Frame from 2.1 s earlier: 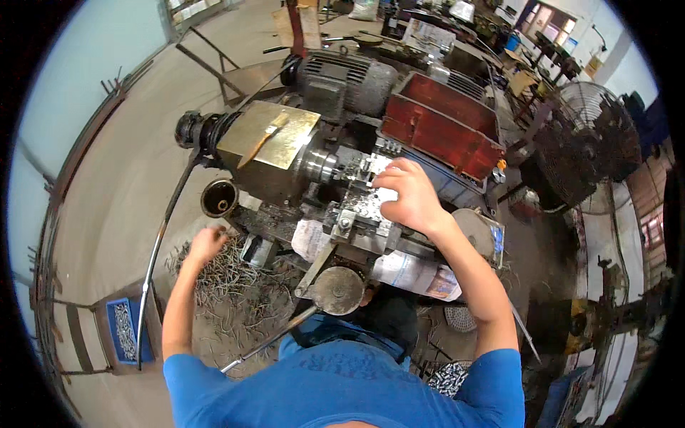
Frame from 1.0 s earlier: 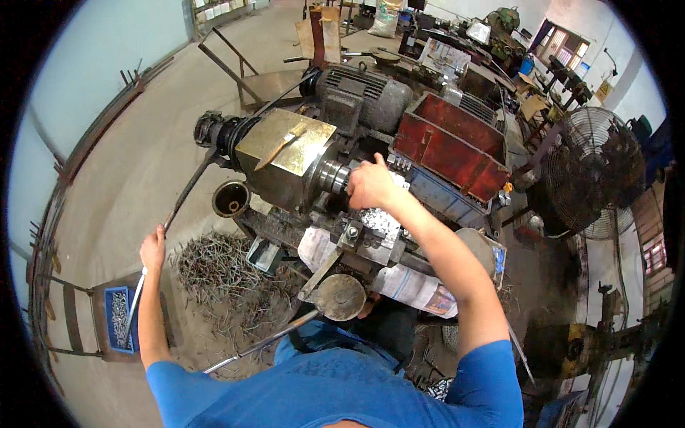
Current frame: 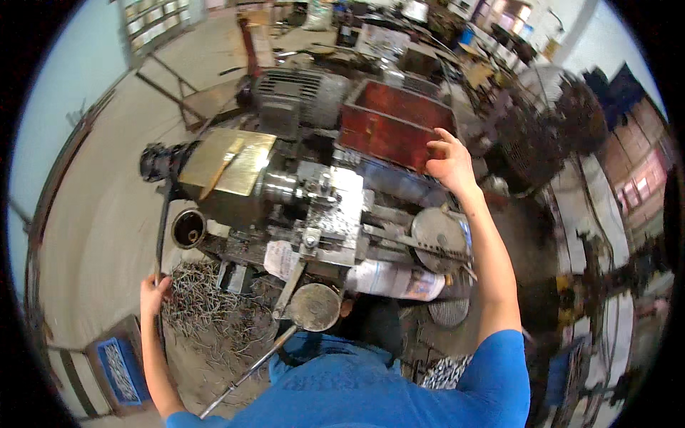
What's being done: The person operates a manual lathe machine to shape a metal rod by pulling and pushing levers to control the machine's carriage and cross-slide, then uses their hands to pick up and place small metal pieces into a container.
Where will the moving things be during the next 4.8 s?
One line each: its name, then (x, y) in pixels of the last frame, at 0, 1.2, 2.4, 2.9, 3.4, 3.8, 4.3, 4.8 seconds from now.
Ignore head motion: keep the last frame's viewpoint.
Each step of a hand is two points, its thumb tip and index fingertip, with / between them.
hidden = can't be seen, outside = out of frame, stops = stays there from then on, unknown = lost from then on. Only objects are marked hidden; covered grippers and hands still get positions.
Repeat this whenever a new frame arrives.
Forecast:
long bent metal clamping lever: (159, 262) (149, 266) (157, 256) (157, 294) (157, 294) (157, 294) (158, 295) (124, 287)
small metal workpiece: hidden hidden (462, 354) (355, 279) (334, 270) (311, 209) (304, 186) (309, 190)
left hand: (166, 278)/(166, 282) (157, 283)/(150, 277) (161, 279)/(156, 258) (356, 284)/(346, 289) (336, 280)/(326, 283) (225, 252)/(225, 239) (169, 315)/(158, 309) (121, 300)/(120, 301)
right hand: (432, 162)/(430, 144) (458, 356)/(464, 354) (458, 357)/(465, 347) (362, 319)/(352, 293) (351, 305)/(334, 288) (324, 236)/(312, 221) (314, 203)/(307, 197) (309, 202)/(306, 197)

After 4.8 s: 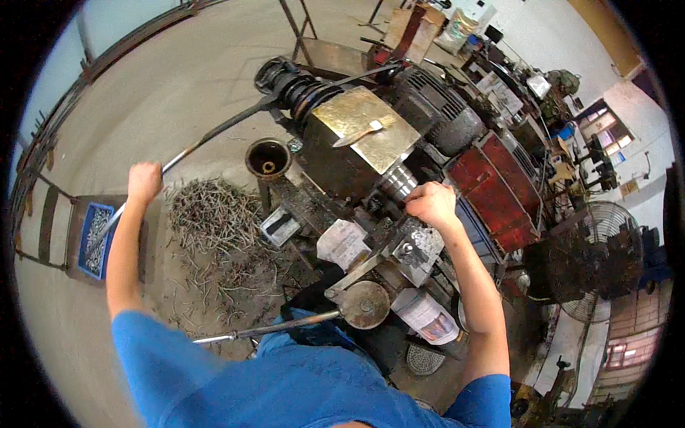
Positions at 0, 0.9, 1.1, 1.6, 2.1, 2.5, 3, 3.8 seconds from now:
long bent metal clamping lever: (169, 166) (191, 160) (191, 160) (191, 160) (191, 160) (191, 160) (191, 160) (221, 184)
straight steel carriage lever: (483, 377) (483, 377) (475, 376) (433, 375) (443, 370) (480, 378) (487, 379) (487, 379)
small metal workpiece: (411, 197) (397, 189) stops
left hand: (156, 176)/(154, 176) (258, 217)/(262, 209) (255, 220)/(260, 209) (227, 253)/(226, 244) (238, 241)/(236, 236) (270, 222)/(259, 215) (267, 225)/(261, 213) (215, 209)/(197, 201)
right hand: (412, 209)/(409, 203) (484, 355)/(493, 343) (469, 387)/(477, 385) (409, 401)/(414, 401) (425, 400)/(431, 403) (473, 373)/(488, 366) (478, 317)/(488, 304) (407, 213)/(408, 206)

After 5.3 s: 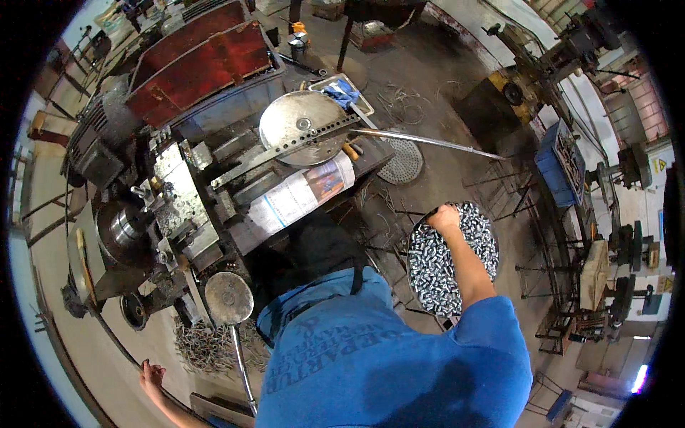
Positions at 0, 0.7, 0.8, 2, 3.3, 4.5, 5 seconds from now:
long bent metal clamping lever: (128, 356) (128, 356) (128, 356) (128, 356) (136, 389) stops
straight steel carriage lever: (437, 142) (437, 142) (437, 142) (437, 142) hidden (417, 159) (379, 201)
small metal workpiece: hidden (219, 253) (224, 249) (182, 253) (158, 196) (149, 209) (149, 209)
left hand: (143, 362)/(145, 359) (198, 265)/(222, 261) (197, 267)/(220, 264) (172, 279)/(173, 276) (148, 397)/(147, 397) (198, 337)/(191, 334) (213, 346)/(212, 346)
right hand: (433, 216)/(440, 212) (247, 285)/(212, 274) (252, 282)/(216, 274) (195, 281)/(179, 279) (156, 215)/(157, 207) (433, 169)/(437, 160) (399, 237)/(408, 229)

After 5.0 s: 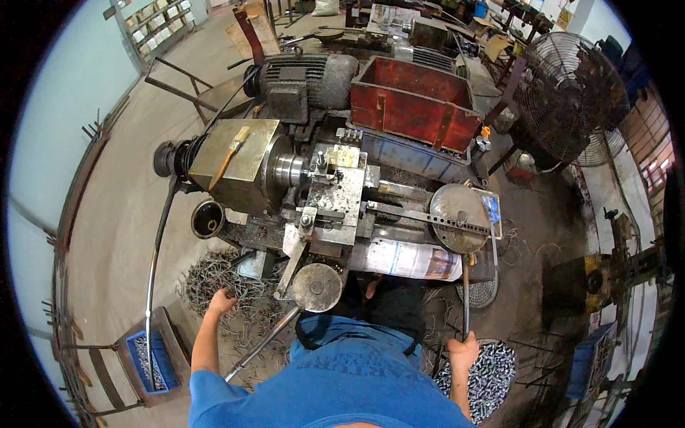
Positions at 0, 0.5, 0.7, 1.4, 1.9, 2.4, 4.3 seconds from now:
long bent metal clamping lever: (153, 260) (153, 260) (153, 260) (153, 260) (159, 264) (173, 255) (177, 270)
straight steel carriage lever: (467, 305) (487, 297) (522, 281) (518, 299) stops
small metal workpiece: (306, 171) (306, 171) (306, 171) (306, 171) (309, 170) (361, 126) hidden
left hand: (235, 299)/(233, 298) (228, 282)/(225, 279) (237, 261)/(229, 257) (245, 268)/(237, 264) (169, 261)/(160, 265) (188, 264)/(186, 269) (303, 249)/(294, 238)
right hand: (455, 341)/(464, 339) (491, 323)/(500, 320) (519, 286)/(530, 274) (442, 224)/(442, 201) (313, 186)/(315, 178) (361, 132)/(363, 131) (416, 313)/(418, 281)

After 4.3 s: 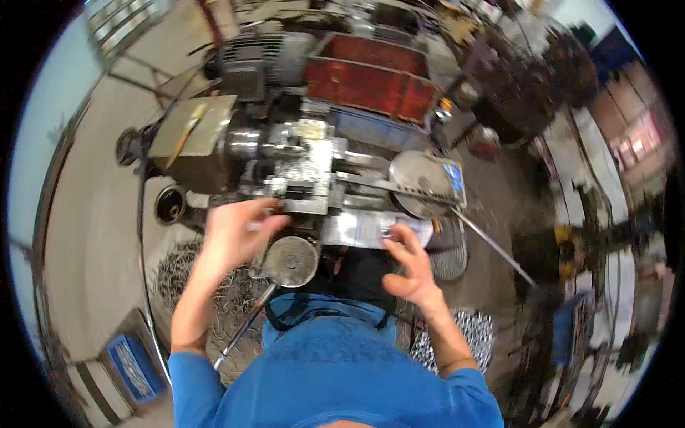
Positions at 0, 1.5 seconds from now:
long bent metal clamping lever: (142, 262) (145, 279)
small metal workpiece: (386, 232) (267, 144)
left hand: (266, 220)/(255, 211) (152, 293)/(144, 284)
right hand: (389, 275)/(387, 242) (283, 156)/(275, 151)

